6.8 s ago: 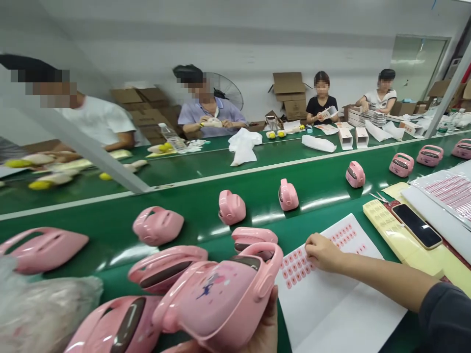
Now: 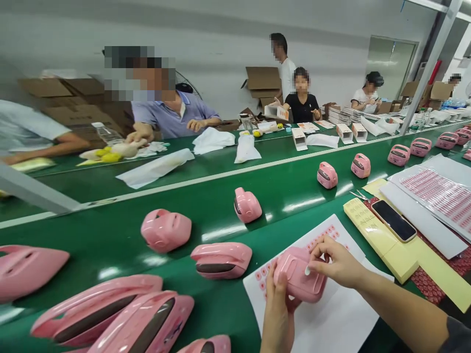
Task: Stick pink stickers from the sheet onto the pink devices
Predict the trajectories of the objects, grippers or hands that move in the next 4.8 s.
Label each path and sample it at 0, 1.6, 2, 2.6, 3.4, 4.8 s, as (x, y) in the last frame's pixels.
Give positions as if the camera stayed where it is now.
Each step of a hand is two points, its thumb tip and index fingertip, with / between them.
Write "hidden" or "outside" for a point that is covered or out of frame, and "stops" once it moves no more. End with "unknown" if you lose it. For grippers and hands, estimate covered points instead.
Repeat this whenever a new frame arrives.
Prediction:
pink device with carry handle: (300, 276) hidden hidden (215, 352) (234, 304) (230, 311)
right hand: (305, 270)/(310, 270) (285, 265)/(278, 251) (279, 267)/(276, 270) (274, 260)/(275, 256) (253, 275)/(262, 284) (247, 294)/(255, 300)

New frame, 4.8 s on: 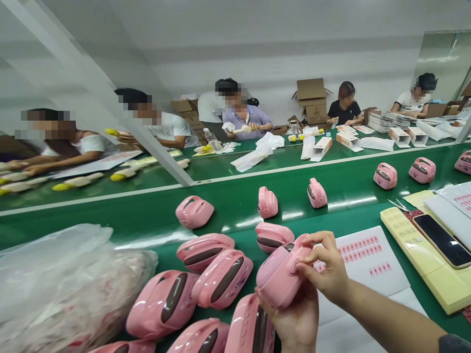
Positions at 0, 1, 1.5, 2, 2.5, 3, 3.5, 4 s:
pink device with carry handle: (284, 273) hidden hidden (296, 298) (318, 300) (317, 301) (317, 302) (320, 305)
right hand: (298, 263)/(303, 270) (311, 258)/(309, 254) (310, 250)/(311, 249) (313, 240)/(314, 244) (313, 283)/(316, 285) (311, 292)/(320, 287) (317, 285)/(317, 292) (315, 290)/(323, 295)

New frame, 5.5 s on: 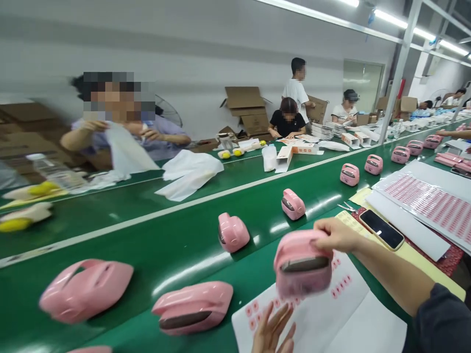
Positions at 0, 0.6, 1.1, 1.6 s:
pink device with carry handle: (303, 265) (320, 191) (324, 191) (324, 191)
white sheet of pink stickers: (313, 309) (313, 309) (302, 309) (306, 322)
right hand: (309, 246)/(320, 242) (320, 187)/(322, 187) (293, 282)/(293, 279) (256, 333)/(252, 323)

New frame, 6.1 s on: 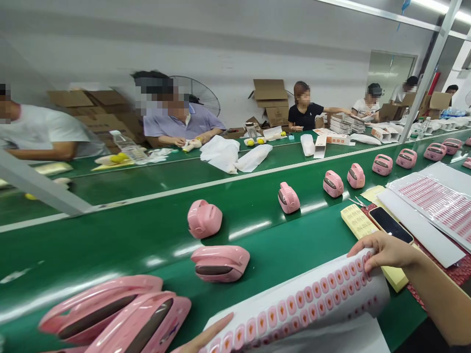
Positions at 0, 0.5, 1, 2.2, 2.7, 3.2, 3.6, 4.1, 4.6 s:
white sheet of pink stickers: (298, 309) (311, 307) (307, 292) (349, 264) (331, 268) (320, 286) (305, 288) (309, 295) (315, 283)
right hand: (361, 273)/(346, 260) (343, 261)/(338, 256) (338, 263)/(335, 239) (319, 253)/(322, 252) (327, 260)/(329, 254) (340, 240)/(343, 243) (343, 231)/(347, 234) (345, 232)/(349, 236) (342, 229)/(346, 233)

